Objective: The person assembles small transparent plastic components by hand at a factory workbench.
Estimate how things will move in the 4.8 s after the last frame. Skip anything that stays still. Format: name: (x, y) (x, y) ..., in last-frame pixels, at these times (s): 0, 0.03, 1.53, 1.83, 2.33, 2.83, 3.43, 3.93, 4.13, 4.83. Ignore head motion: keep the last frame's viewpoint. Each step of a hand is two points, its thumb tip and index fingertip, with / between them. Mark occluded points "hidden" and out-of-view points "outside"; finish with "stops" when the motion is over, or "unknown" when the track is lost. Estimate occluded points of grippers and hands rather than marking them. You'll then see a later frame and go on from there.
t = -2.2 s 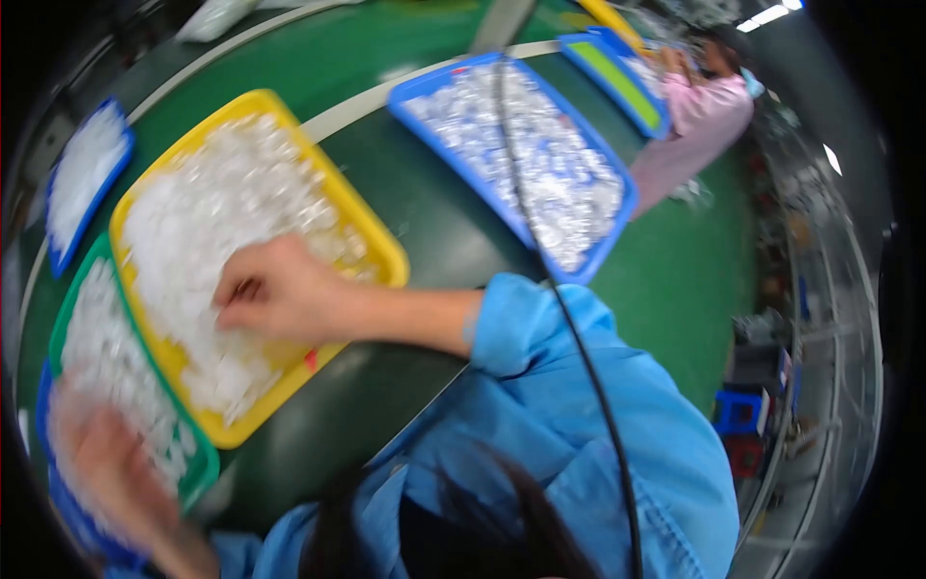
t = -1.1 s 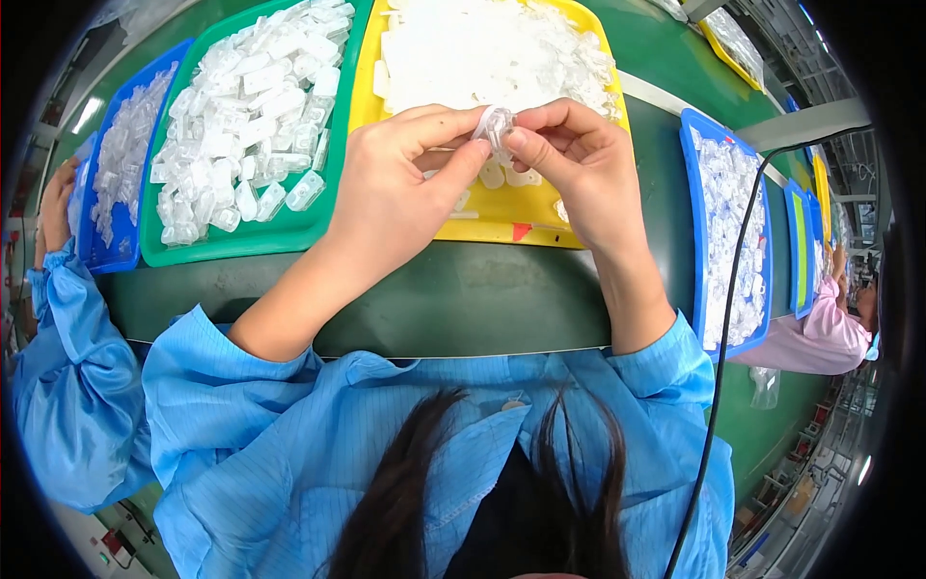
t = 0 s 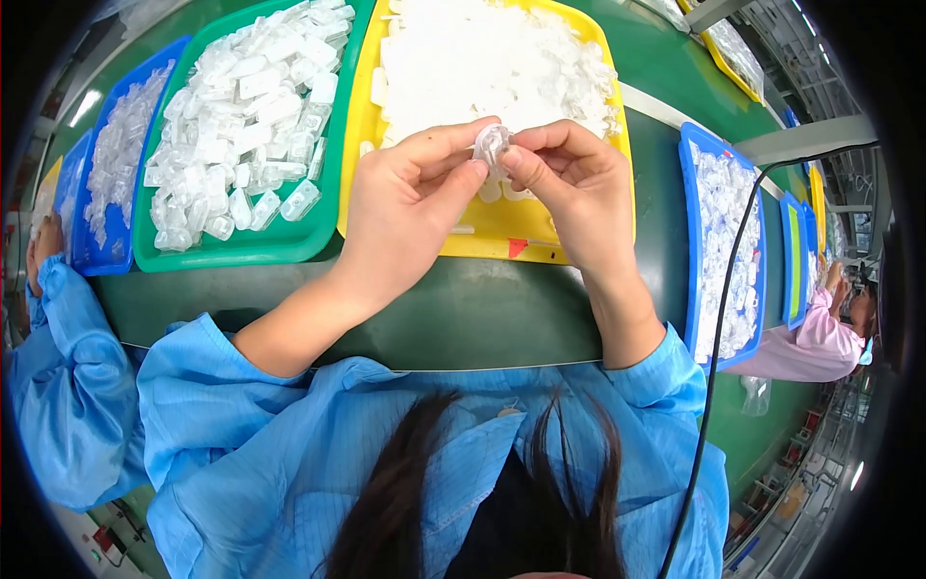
clear plastic cover: (493, 149) (494, 148) (492, 145) (480, 156) (483, 167) (480, 163) (486, 171) (485, 174) (484, 167) (481, 163)
white plastic base plate: (486, 142) (487, 141) (490, 137) (476, 150) (471, 153) (469, 150) (473, 158) (472, 159) (473, 152) (473, 149)
left hand: (481, 167)/(495, 129) (481, 166)/(494, 128) (482, 173)/(497, 127) (496, 175)/(505, 149) (476, 170)/(484, 149) (441, 158)/(469, 139) (469, 169)/(492, 147) (478, 173)/(498, 156) (475, 165)/(495, 149) (467, 162)/(486, 141)
right hand: (508, 156)/(508, 145) (508, 155)/(508, 145) (499, 166)/(508, 151) (505, 176)/(512, 163) (498, 181)/(520, 164) (502, 180)/(523, 154) (497, 188)/(517, 163) (500, 193)/(521, 176) (499, 180)/(526, 161) (498, 186)/(526, 170)

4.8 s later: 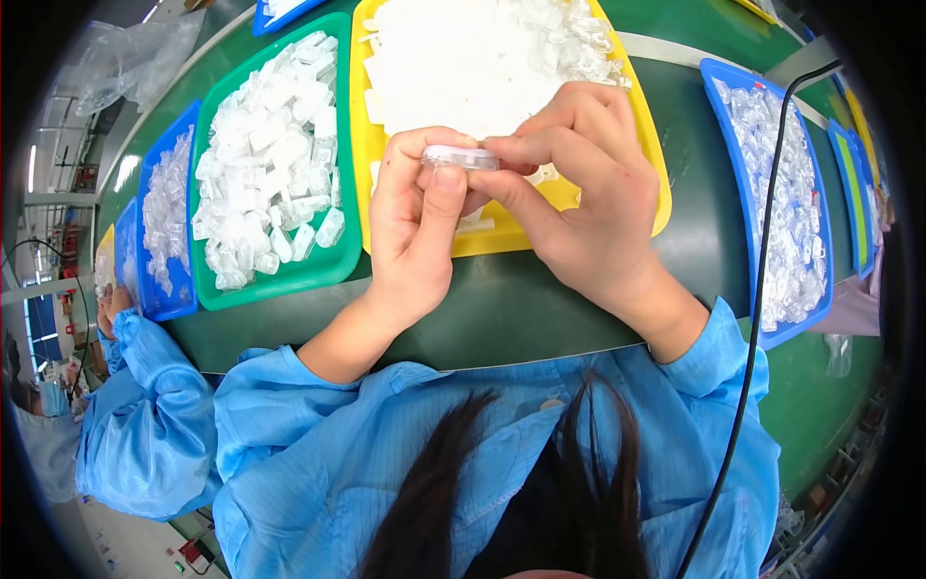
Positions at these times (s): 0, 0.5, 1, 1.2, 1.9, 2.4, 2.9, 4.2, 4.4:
clear plastic cover: (466, 162) (461, 156) (478, 177) (481, 171) (479, 167) (481, 145) (469, 155) hidden hidden
white plastic base plate: (454, 151) (452, 141) (478, 175) (477, 166) (479, 167) (479, 140) (465, 150) hidden hidden
left hand: (449, 166)/(466, 139) (446, 143)/(469, 120) (466, 141)/(504, 151) (470, 144)/(502, 137) (464, 141)/(500, 148) (471, 169)/(481, 128) (455, 165)/(465, 131) (463, 138)/(474, 123) (441, 147)/(456, 122)
right hand: (495, 179)/(512, 157) (485, 172)/(511, 169) (488, 153)/(516, 210) (482, 152)/(507, 208) (490, 130)/(516, 203) (498, 177)/(509, 163) (480, 183)/(492, 158) (589, 157)/(606, 149) (589, 160)/(600, 149)

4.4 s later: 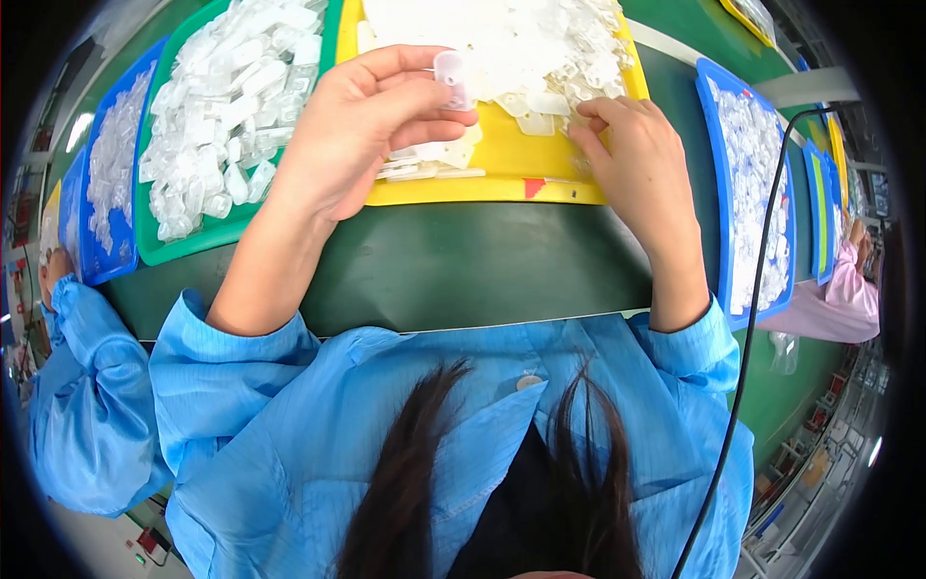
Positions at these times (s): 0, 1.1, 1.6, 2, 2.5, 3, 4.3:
white plastic base plate: (453, 80) (467, 55) (472, 68) (477, 70) (478, 71) (470, 76) (448, 92)
clear plastic cover: hidden (484, 63) (485, 75) (486, 75) (484, 76) (474, 80) (456, 103)
left hand: (443, 82)/(458, 63) (463, 83)/(471, 48) (464, 95)/(475, 55) (463, 101)/(476, 61) (465, 107)/(474, 54) (461, 116)/(464, 62) (454, 111)/(443, 73)
right hand: (582, 126)/(593, 118) (502, 77)/(500, 67) (503, 81)/(502, 75) (499, 84)/(503, 77) (494, 86)/(502, 78) (482, 92)/(495, 81) (484, 116)/(495, 92)

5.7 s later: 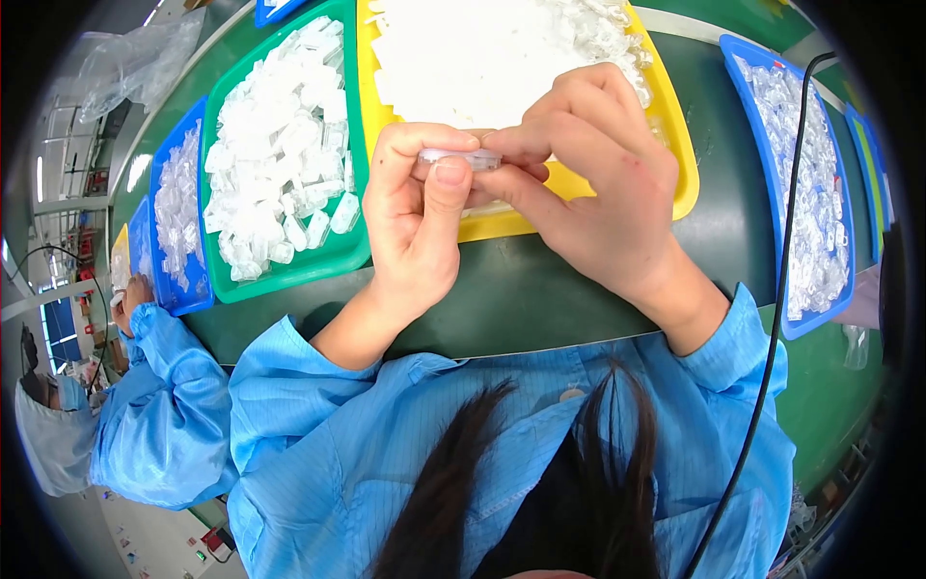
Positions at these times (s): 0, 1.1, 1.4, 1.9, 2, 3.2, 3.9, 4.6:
white plastic base plate: (453, 153) (487, 139) (482, 126) (469, 115) hidden hidden hidden hidden
clear plastic cover: (467, 161) (488, 141) (484, 128) (473, 117) hidden hidden hidden hidden
clear plastic cover: hidden hidden hidden hidden hidden (634, 178) (479, 120) (482, 131)
left hand: (448, 164)/(469, 132) (450, 117)/(492, 143) (476, 140)/(499, 131) (450, 131)/(453, 77) (322, 105)/(309, 62) (479, 168)/(525, 146) (467, 133)/(473, 96) (475, 140)/(477, 98)
right hand: (502, 171)/(504, 141) (495, 120)/(545, 179) (497, 138)/(525, 167) (525, 121)/(530, 111) (600, 60)/(607, 68) (652, 186)/(642, 167) (499, 128)/(501, 106) (502, 136)/(500, 124)

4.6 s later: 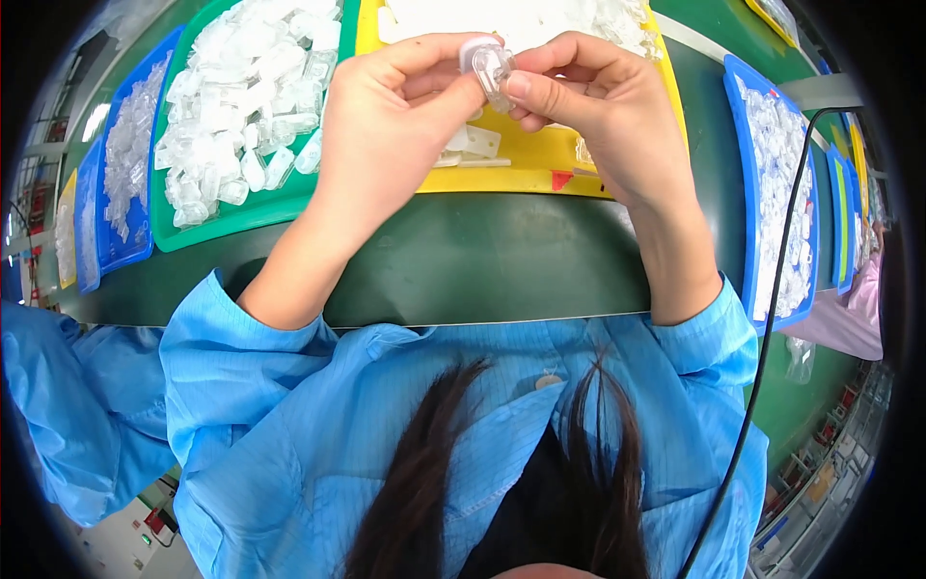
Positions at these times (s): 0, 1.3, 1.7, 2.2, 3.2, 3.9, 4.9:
white plastic base plate: (476, 56) (495, 74) (493, 73) (502, 66) (490, 76) (484, 77) (468, 71)
left hand: (482, 84)/(491, 46) (489, 105)/(499, 54) (479, 104)/(490, 57) (475, 94)/(494, 42) (469, 106)/(486, 61) (477, 115)/(482, 63) (463, 83)/(478, 63)
right hand: (516, 83)/(513, 74) (526, 91)/(526, 80) (522, 91)/(525, 80) (519, 83)/(520, 67) (507, 93)/(515, 87) (497, 91)/(509, 85) (506, 99)/(521, 73)

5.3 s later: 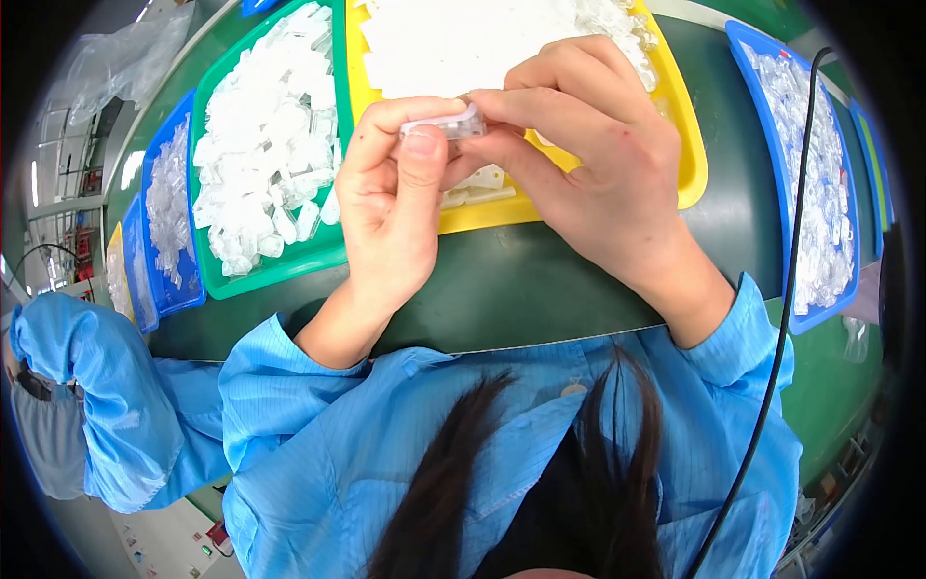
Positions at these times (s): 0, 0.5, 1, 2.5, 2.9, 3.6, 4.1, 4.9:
white plastic base plate: (440, 119) (436, 141) (437, 142) (467, 100) (471, 120) hidden hidden hidden
clear plastic cover: (451, 130) (454, 146) (457, 148) (470, 104) (473, 123) hidden hidden hidden
left hand: (409, 134)/(445, 106) (424, 181)/(445, 124) (424, 151)/(451, 125) (445, 109)/(463, 70) (440, 102)/(486, 106) (357, 91)/(361, 65) (389, 150)/(390, 130) (437, 167)/(468, 140)
right hand: (488, 140)/(481, 99) (478, 171)/(484, 132) (485, 161)/(486, 136) (482, 144)/(515, 135) (483, 96)/(527, 163) (520, 63)/(521, 89) (617, 145)/(617, 128) (606, 164)/(613, 154)

